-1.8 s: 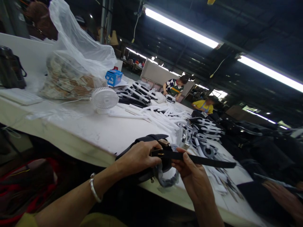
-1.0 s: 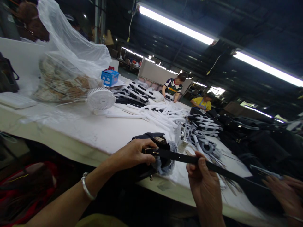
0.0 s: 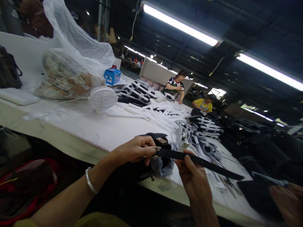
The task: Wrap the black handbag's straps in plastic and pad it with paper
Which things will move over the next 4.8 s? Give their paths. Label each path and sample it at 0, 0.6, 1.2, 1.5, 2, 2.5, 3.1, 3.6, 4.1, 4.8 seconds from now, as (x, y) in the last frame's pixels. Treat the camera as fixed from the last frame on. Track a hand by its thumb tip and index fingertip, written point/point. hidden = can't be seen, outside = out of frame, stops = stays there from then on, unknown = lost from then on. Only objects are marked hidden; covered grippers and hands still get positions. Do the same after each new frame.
black handbag: (144, 161) (144, 162) (141, 162) (142, 162) (143, 162) (144, 159) (142, 162) (138, 158) (135, 163) (140, 161)
left hand: (158, 150)/(153, 152) (161, 157)/(156, 156) (158, 150)/(153, 152) (159, 152)/(154, 153) (159, 157)/(155, 156) (156, 154)/(155, 154) (157, 166)/(155, 151) (154, 154)/(154, 149) (152, 148)/(151, 144) (157, 166)/(154, 153)
right hand: (186, 155)/(186, 151) (173, 157)/(172, 152) (176, 156)/(176, 151) (175, 156)/(175, 151) (169, 159)/(171, 154) (164, 165)/(160, 155) (160, 144)/(159, 137) (131, 160)/(132, 142) (166, 142)/(143, 144) (158, 152)/(161, 160)

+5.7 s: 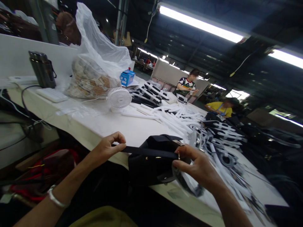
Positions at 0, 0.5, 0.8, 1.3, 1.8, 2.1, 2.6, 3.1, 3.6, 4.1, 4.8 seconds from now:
black handbag: (154, 163) (158, 168) (159, 168) (160, 174) (160, 169) (161, 168) (159, 170) (158, 168) (159, 167) (162, 166) (160, 172)
left hand: (127, 143)/(125, 144) (169, 161)/(169, 161) (165, 163)/(162, 160) (170, 159)/(173, 159) (167, 149)/(170, 152) (170, 151)/(174, 151) (171, 154)/(176, 154) (172, 155)/(175, 154) (170, 157)/(178, 147) (167, 152)/(174, 145) (177, 156)/(179, 161)
right hand: (176, 160)/(176, 154) (174, 168)/(168, 152) (197, 170)/(197, 161) (182, 163)/(179, 157) (189, 155)/(190, 157) (184, 157)/(179, 149) (184, 152)/(180, 153) (183, 156)/(176, 155) (183, 151)/(182, 156) (181, 152)/(179, 155) (185, 155)/(185, 161)

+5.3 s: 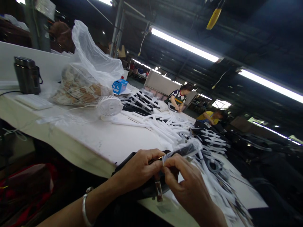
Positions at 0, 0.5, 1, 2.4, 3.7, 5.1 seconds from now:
black handbag: (147, 183) (146, 181) (145, 169) (141, 179) (146, 175) (161, 180)
left hand: (164, 165)/(169, 168) (157, 166)/(159, 167) (157, 171)/(157, 175) (153, 152)/(151, 154) (139, 154)/(141, 160) unknown
right hand: (169, 167)/(167, 173) (167, 167)/(165, 171) (166, 163)/(164, 166) (158, 155)/(155, 155) (141, 164)/(143, 159) (189, 144)/(173, 142)

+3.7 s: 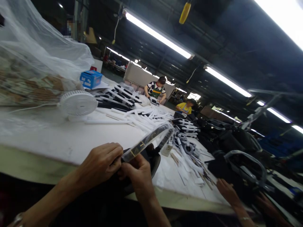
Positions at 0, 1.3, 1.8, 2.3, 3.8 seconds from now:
black handbag: (128, 173) (141, 177) (140, 169) (143, 164) (117, 165)
right hand: (121, 165)/(124, 158) (167, 136)/(152, 136) (180, 125)/(176, 122) (121, 180)/(120, 165) (127, 143)/(128, 144)

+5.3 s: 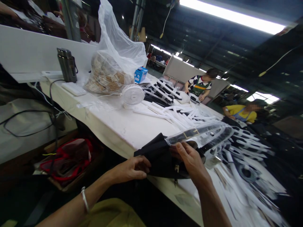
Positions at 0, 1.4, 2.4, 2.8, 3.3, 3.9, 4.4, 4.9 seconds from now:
black handbag: (163, 158) (168, 151) (168, 148) (166, 151) (165, 150) (165, 140) stops
left hand: (146, 176)/(150, 168) (163, 150)/(162, 152) (161, 148)/(159, 149) (157, 145)/(158, 143) (159, 157)/(155, 160) (166, 154)/(162, 155) (161, 156)/(159, 154) (159, 162)/(156, 158)
right hand: (177, 143)/(173, 144) (176, 148)/(174, 145) (172, 149)/(169, 149) (175, 136)/(174, 136) (192, 147)/(189, 145) (177, 154)/(178, 146) (197, 185)/(197, 178) (198, 177)/(195, 176)

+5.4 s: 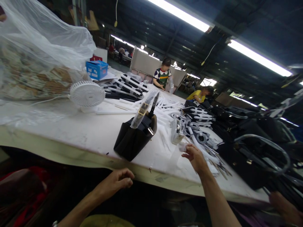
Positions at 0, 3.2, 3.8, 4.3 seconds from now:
white paper strip: (184, 150) (174, 158) (150, 174) hidden
left hand: (132, 179)/(133, 179) (143, 194)/(142, 197) (156, 172)/(157, 177) unknown
right hand: (186, 146)/(186, 147) (174, 171)/(173, 172) (165, 185)/(163, 181) (175, 159)/(174, 158)

